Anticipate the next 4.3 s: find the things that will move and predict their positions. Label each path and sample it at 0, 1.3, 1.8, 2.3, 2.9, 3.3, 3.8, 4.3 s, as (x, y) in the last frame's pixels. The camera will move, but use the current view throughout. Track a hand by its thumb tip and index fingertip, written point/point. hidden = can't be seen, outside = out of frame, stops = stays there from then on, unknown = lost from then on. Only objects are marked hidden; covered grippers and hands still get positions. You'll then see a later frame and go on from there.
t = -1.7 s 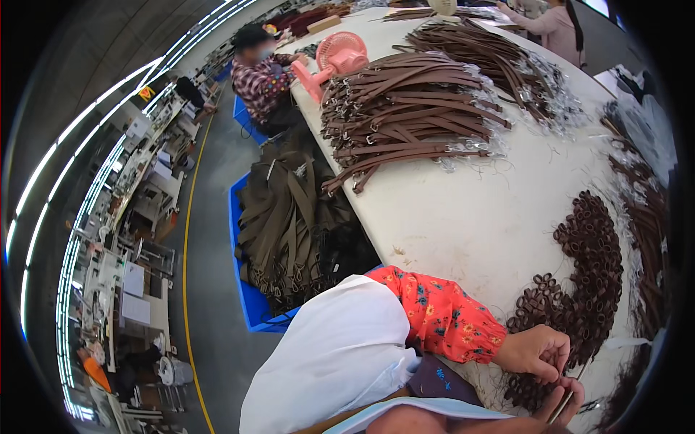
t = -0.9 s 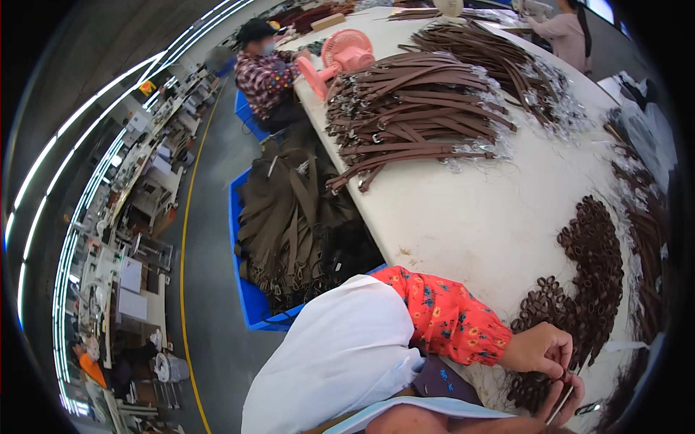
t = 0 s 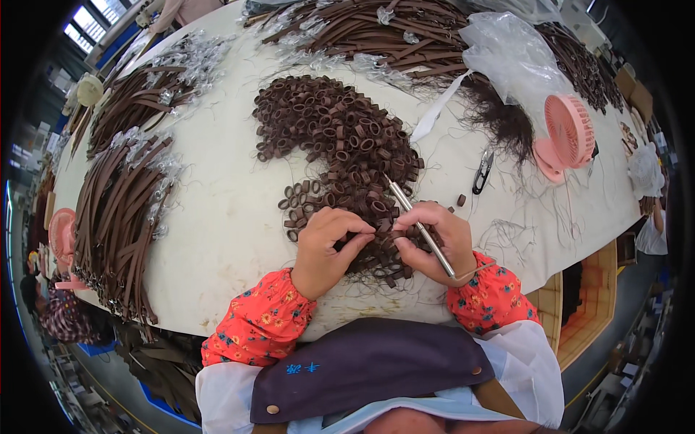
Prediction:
silver thread-burner pen: (424, 231) (424, 231) (444, 226) (444, 226) (399, 248) (398, 247) (409, 236) (443, 227)
small brown leather loop: (395, 234) (380, 245) (380, 246) (377, 245) (372, 242) (372, 240) (369, 241) (377, 247)
right hand: (401, 239)/(404, 218) (405, 241)/(400, 215) (432, 227)/(411, 234) (429, 231)/(412, 231) (387, 247)/(388, 235) (384, 248)/(385, 236) (391, 239)/(387, 213) (427, 227)/(410, 234)

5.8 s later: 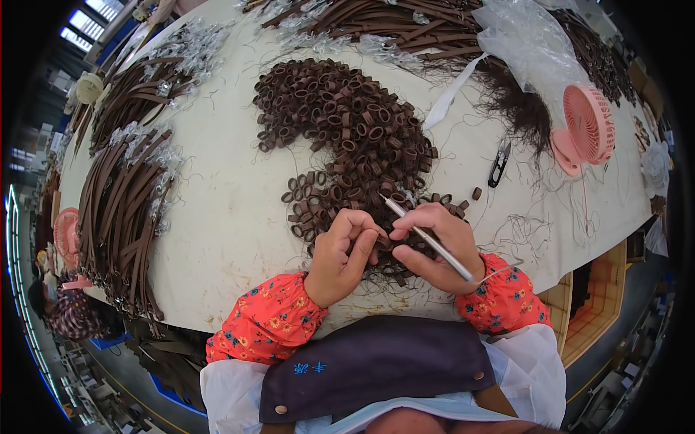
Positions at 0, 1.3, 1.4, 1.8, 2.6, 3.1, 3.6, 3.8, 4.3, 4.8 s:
silver thread-burner pen: (429, 240) (464, 225) (461, 226) (457, 236) (477, 219) (424, 238) (430, 243) (428, 245) (424, 241) (458, 224)
left hand: (370, 231)/(372, 226) (373, 231)/(373, 230) (374, 232)/(375, 231) (376, 234)/(376, 230) (379, 240)/(387, 228) (388, 253)/(383, 240) (380, 251)/(383, 238) (376, 243)/(383, 237) (374, 238)/(376, 233) (373, 238)/(375, 233)
right hand: (403, 249)/(405, 227) (449, 222)/(431, 229) (445, 223)/(426, 230) (436, 236)/(422, 238) (463, 213)/(442, 212) (404, 244)/(403, 225) (406, 243)/(407, 227) (408, 245)/(409, 230) (403, 242)/(402, 222) (438, 226)/(417, 234)

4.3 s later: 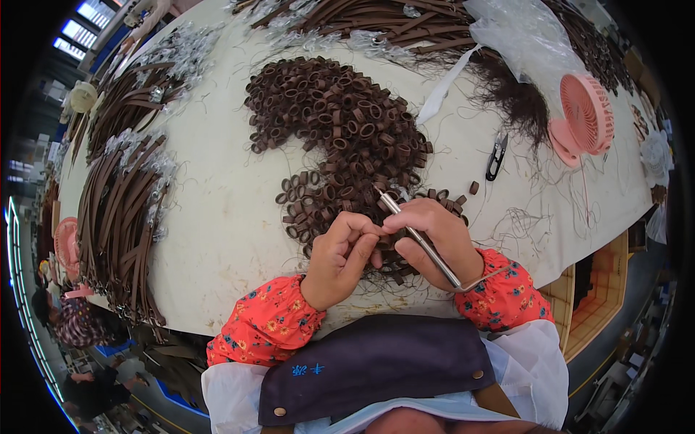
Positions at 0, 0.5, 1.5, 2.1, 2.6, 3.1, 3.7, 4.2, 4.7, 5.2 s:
silver thread-burner pen: (420, 240) (455, 221) (417, 249) (445, 227) (448, 227) (425, 242) (434, 229) (458, 226) (451, 232) (475, 215)
left hand: (370, 237)/(372, 232) (369, 237)/(371, 232) (368, 231)/(367, 226) (365, 232)/(365, 228) (365, 233)/(363, 227) (373, 236)/(375, 221) (375, 238)/(372, 231) (373, 235)/(370, 234) (374, 238)/(372, 237) (352, 220)/(360, 210)
right hand: (399, 241)/(396, 220) (433, 224)/(413, 233) (393, 248)/(392, 226) (424, 232)/(405, 236) (425, 231)/(407, 232) (396, 246)/(399, 218) (408, 230)/(404, 205) (435, 227)/(417, 232) (425, 233)/(410, 234) (451, 210)/(433, 210)

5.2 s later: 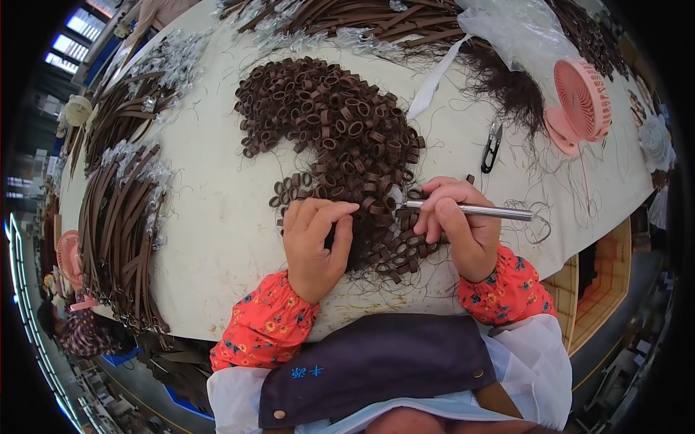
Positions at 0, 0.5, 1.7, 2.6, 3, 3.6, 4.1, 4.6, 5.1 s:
silver thread-burner pen: (469, 209) (466, 212) (431, 239) (417, 252) (452, 217) (446, 220) (423, 233) (446, 218) (440, 221)
small brown leather loop: hidden hidden (403, 231) (382, 241) (378, 239) stops
left hand: (346, 220)/(352, 210) (371, 229)/(376, 213) (364, 231)/(363, 215) (372, 238)/(376, 232) (362, 231)/(364, 226) (363, 232)/(364, 227) (364, 232)/(364, 225) (360, 227)/(361, 224) (360, 227)/(362, 224)
right hand: (444, 206)/(425, 207) (439, 209)/(421, 208) (406, 234)/(406, 221) (398, 241)/(393, 232) (428, 222)/(411, 225) (423, 226)/(406, 229) (393, 238)/(394, 218) (420, 223)/(405, 223) (418, 226)/(401, 229)

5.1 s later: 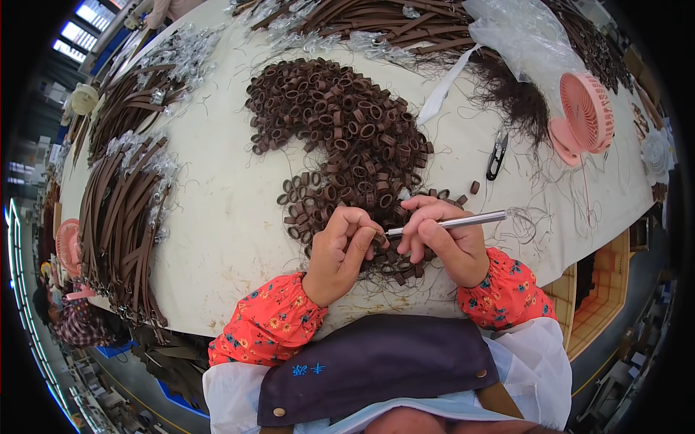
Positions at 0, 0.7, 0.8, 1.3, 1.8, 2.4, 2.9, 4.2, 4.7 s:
silver thread-burner pen: (447, 224) (428, 235) (431, 224) (460, 215) (455, 227) (451, 233) (472, 217) (428, 243) (447, 230)
small brown leather loop: (381, 238) (389, 235) (392, 230) (376, 224) (379, 224) (379, 225) hidden hidden hidden
left hand: (367, 227)/(369, 225) (375, 231)/(377, 217) (383, 238)/(383, 222) (367, 225)/(367, 226) (369, 226)/(370, 228) (369, 224)/(369, 227) (359, 219)/(369, 207) (379, 242)/(381, 233) (370, 231)/(374, 225)
right hand: (426, 228)/(409, 231) (400, 243)/(402, 213) (404, 237)/(404, 204) (441, 213)/(423, 209) (432, 227)/(415, 230) (427, 234)/(414, 235) (453, 211)/(431, 212) (404, 243)/(403, 227) (422, 231)/(412, 222)

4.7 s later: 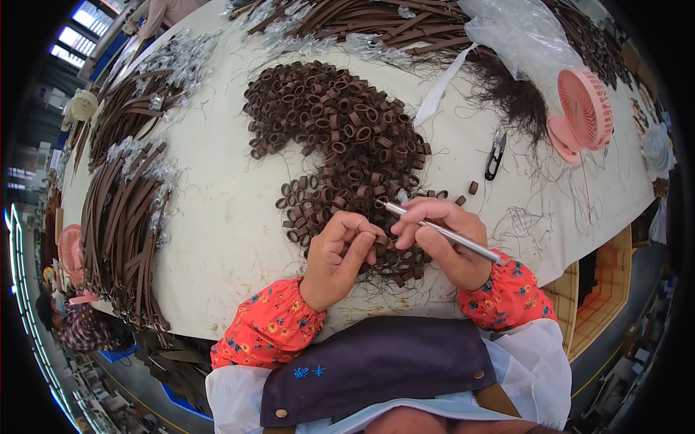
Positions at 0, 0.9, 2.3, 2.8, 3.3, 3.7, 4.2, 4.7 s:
silver thread-burner pen: (444, 232) (455, 223) (449, 222) (423, 238) (432, 225) (453, 228) (452, 233) (451, 238)
right hand: (419, 234)/(409, 225) (429, 230)/(417, 230) (421, 231)/(410, 227) (401, 240)/(404, 215) (411, 228)/(406, 201) (432, 229)/(415, 231) (429, 235)/(414, 236) (426, 238)/(416, 239)

